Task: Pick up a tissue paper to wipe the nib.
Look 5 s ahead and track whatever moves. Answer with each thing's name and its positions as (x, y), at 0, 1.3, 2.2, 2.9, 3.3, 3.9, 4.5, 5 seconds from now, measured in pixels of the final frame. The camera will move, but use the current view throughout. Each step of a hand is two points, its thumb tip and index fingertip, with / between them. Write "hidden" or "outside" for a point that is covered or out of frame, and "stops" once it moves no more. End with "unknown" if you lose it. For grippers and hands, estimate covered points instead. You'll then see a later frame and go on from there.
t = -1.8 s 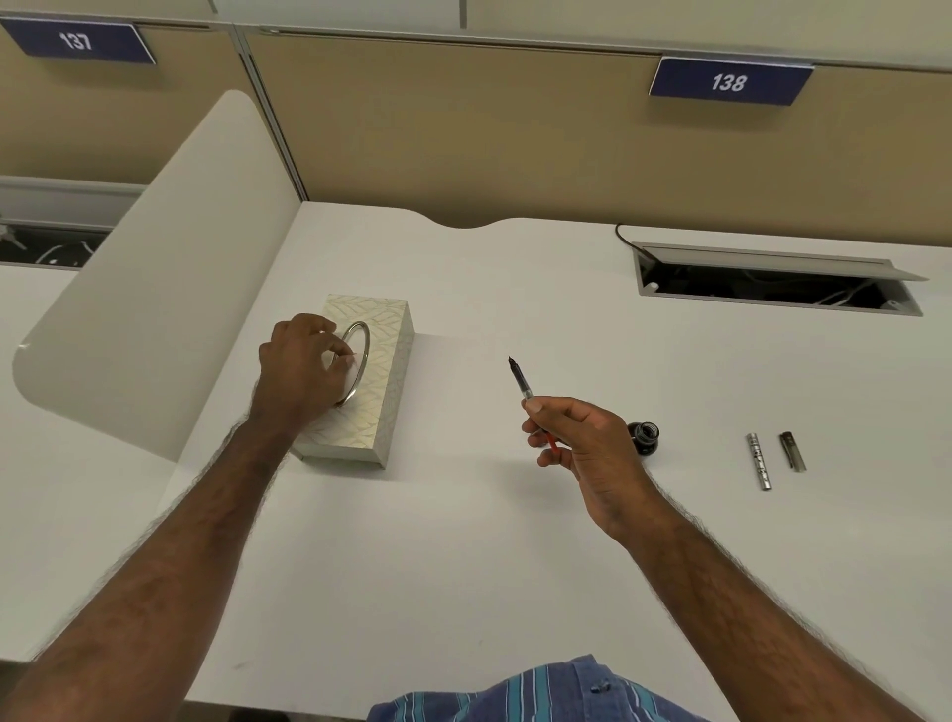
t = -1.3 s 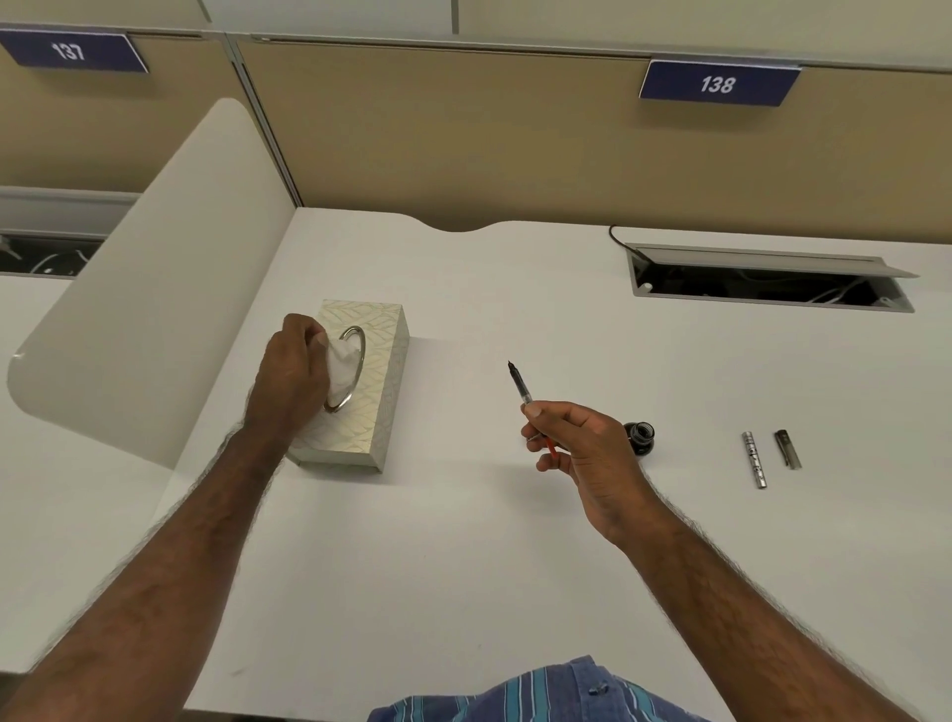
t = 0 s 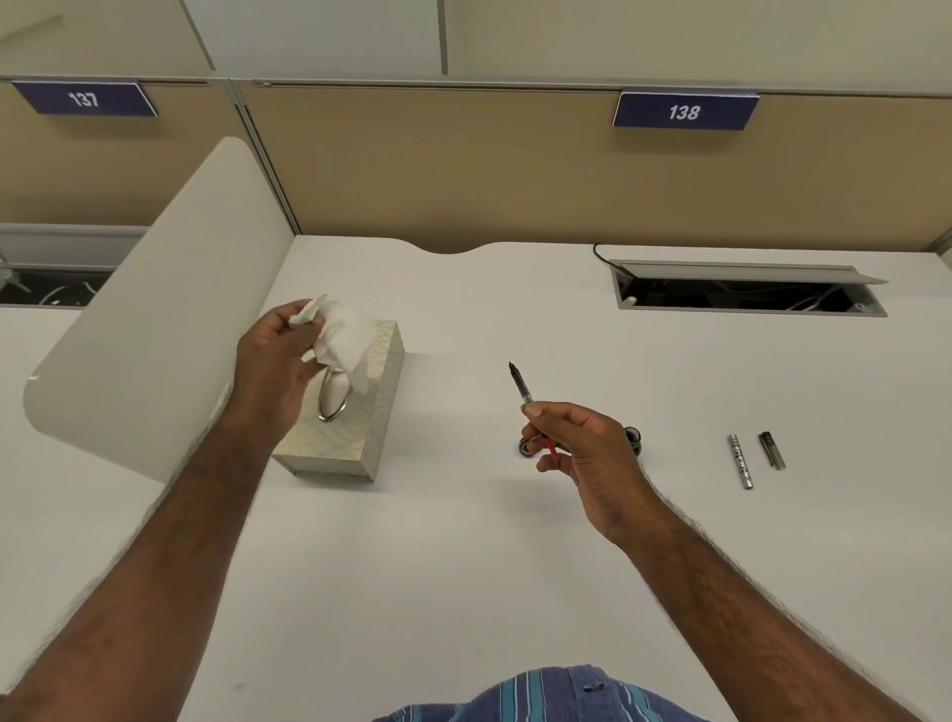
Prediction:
white tissue paper: (341, 338) (526, 525) (535, 533) (561, 548) (571, 548) (567, 540) (576, 548) (617, 440)
fountain pen nib section with red-tipped converter: (528, 400) (650, 438) (649, 434) (645, 433) (647, 434) (650, 434) (652, 436) (673, 443)
left hand: (324, 329)/(330, 310) (501, 468)/(517, 491) (527, 515)/(499, 512) (543, 574)/(545, 550) (576, 549)/(537, 511) (585, 557)/(564, 544) (565, 538)/(551, 542) (619, 431)/(610, 412)
right hand: (535, 412)/(526, 417) (660, 455)/(644, 461) (659, 449)/(644, 453) (656, 448)/(641, 454) (658, 449)/(643, 454) (661, 450)/(646, 456) (664, 451)/(649, 457) (688, 462)/(680, 462)

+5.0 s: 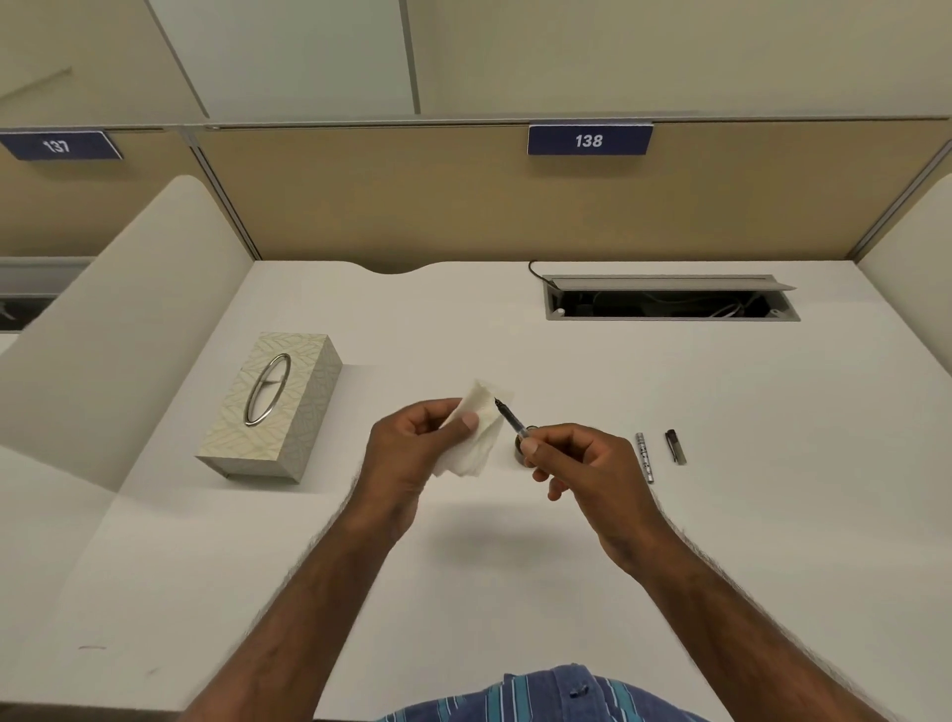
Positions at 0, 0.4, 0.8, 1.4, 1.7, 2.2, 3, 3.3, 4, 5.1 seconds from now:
white tissue paper: (474, 429) (502, 397) (503, 379) (528, 374) (526, 375) (506, 366) (522, 384) (526, 381) (535, 373) (485, 383)
fountain pen nib section with red-tipped converter: (521, 429) (530, 401) (535, 389) (530, 394) (526, 397) (521, 402) (541, 384) (539, 382) hidden (592, 402)
left hand: (473, 419)/(471, 404) (477, 380)/(505, 367) (485, 376)/(503, 352) (509, 355)/(531, 351) (505, 355)/(530, 355) (484, 341)/(501, 337) (491, 367)/(528, 356) (503, 383)/(528, 359) (520, 365)/(545, 371) (474, 364)/(504, 368)
right hand: (532, 445)/(528, 446) (543, 419)/(539, 417) (547, 409)/(542, 404) (528, 405)/(530, 400) (532, 404)/(529, 400) (531, 418)/(526, 417) (549, 402)/(546, 403) (549, 400)/(545, 401) (538, 406)/(533, 401) (599, 424)/(585, 427)

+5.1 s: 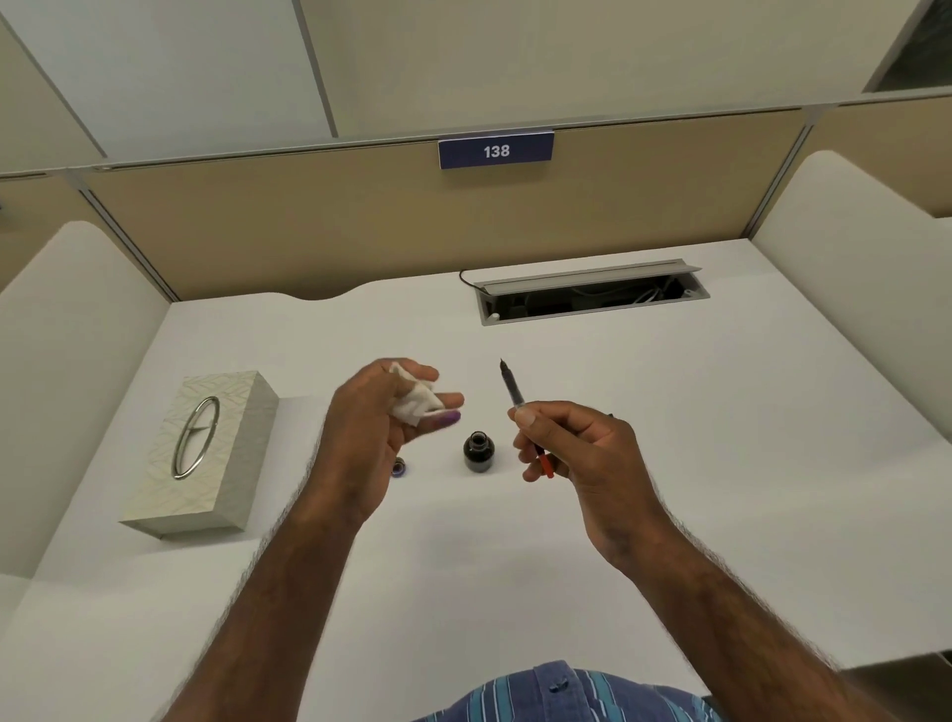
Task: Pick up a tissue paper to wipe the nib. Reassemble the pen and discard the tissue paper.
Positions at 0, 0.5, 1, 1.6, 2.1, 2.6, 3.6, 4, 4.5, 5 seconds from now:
white tissue paper: (415, 397) (513, 461) (515, 428) (507, 424) (490, 416) (473, 417) hidden hidden hidden hidden
fountain pen nib section with red-tipped converter: (518, 400) (554, 402) (546, 390) (539, 387) (518, 375) (500, 374) (513, 380) stops
silver patterned pen barrel: hidden hidden (603, 435) (587, 438) (575, 425) (562, 432) (552, 420) (553, 417) (550, 416) (544, 420)
left hand: (402, 380)/(431, 380) (549, 406)/(568, 408) (537, 383)/(552, 387) (530, 375)/(542, 381) (508, 364)/(520, 368) (491, 363)/(504, 366) (519, 379)/(526, 383) (530, 383)/(537, 388) (531, 382)/(537, 385) (528, 389)/(537, 391)
right hand: (527, 421)/(514, 425) (565, 420)/(553, 429) (606, 413)/(599, 429) (583, 447)/(593, 450) (582, 442)/(584, 446) (573, 454)/(576, 454) (567, 442)/(572, 440) (572, 430)/(566, 436) (569, 427)/(559, 429) (559, 428)/(553, 429)

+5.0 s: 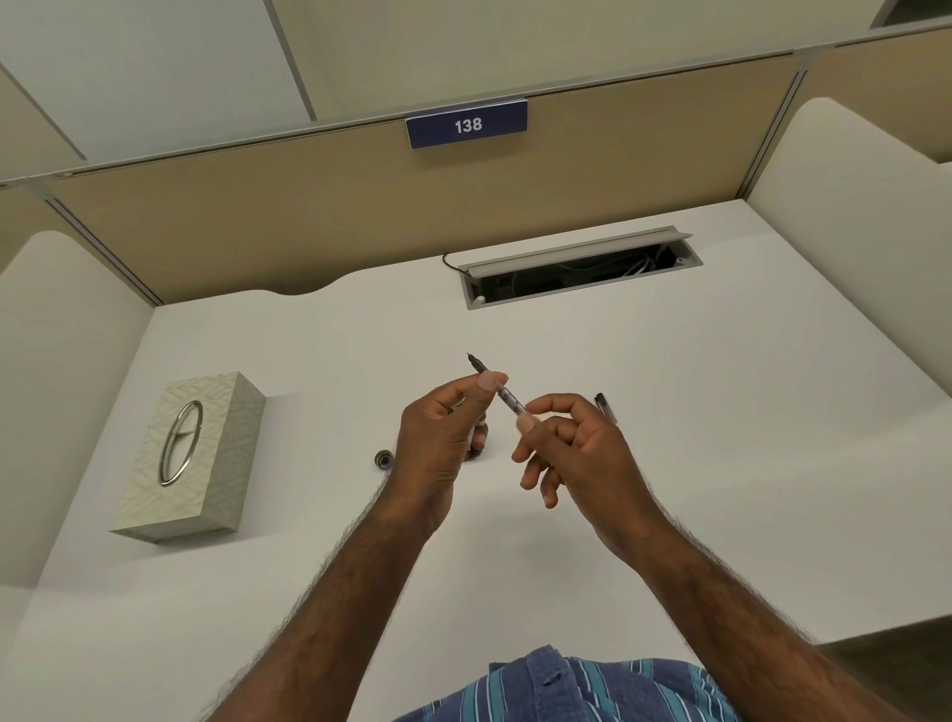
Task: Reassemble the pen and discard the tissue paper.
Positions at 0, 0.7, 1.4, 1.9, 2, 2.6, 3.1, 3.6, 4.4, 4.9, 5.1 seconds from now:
fountain pen nib section with red-tipped converter: (485, 372) (486, 375) (487, 374) (489, 372) (490, 372) (487, 372) (485, 375) (486, 381) (508, 397) (552, 407) (557, 409)
silver patterned pen barrel: (516, 408) (518, 412) (519, 412) (522, 411) (521, 409) (519, 408) (518, 409) (516, 414) (533, 448) (561, 433) (566, 427)
left hand: (494, 377)/(506, 379) (493, 380)/(507, 382) (496, 378)/(507, 380) (498, 378)/(509, 380) (496, 377)/(510, 379) (498, 377)/(506, 378) (494, 379)/(501, 383) (492, 384)/(500, 385) (514, 399)/(517, 406) (520, 422)/(527, 413) (523, 433)/(530, 425)
right hand: (531, 416)/(526, 416) (536, 413)/(519, 431) (537, 411)/(526, 430) (534, 411)/(526, 429) (530, 417)/(527, 429) (532, 420)/(528, 427) (530, 421)/(522, 438) (527, 424)/(523, 439) (525, 436)/(531, 432) (559, 430)/(562, 436) (565, 428)/(566, 434)

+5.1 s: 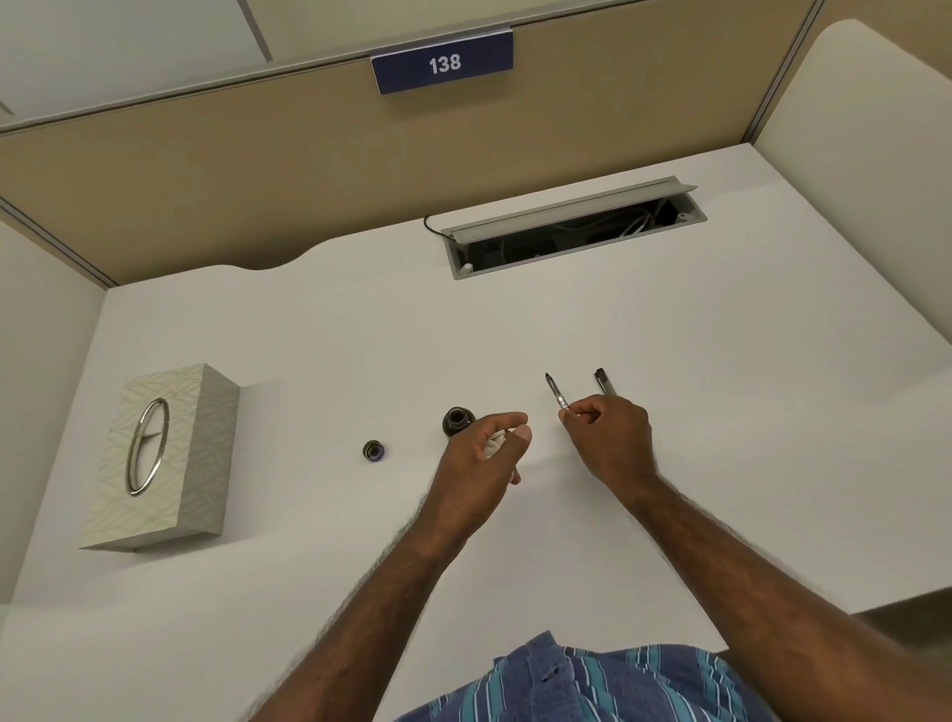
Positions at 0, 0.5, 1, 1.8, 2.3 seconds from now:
white tissue paper: (495, 442) (493, 441) (497, 451) (431, 550) outside
silver patterned pen barrel: (565, 409) (560, 410) (560, 410) (573, 429) (573, 429)
left hand: (523, 428)/(529, 418) (518, 427)/(519, 409) (495, 430)/(502, 415) (418, 562)/(405, 515) outside
right hand: (565, 412)/(566, 418) (559, 411)/(560, 419) (549, 410)/(562, 415) (441, 562)/(432, 536) outside

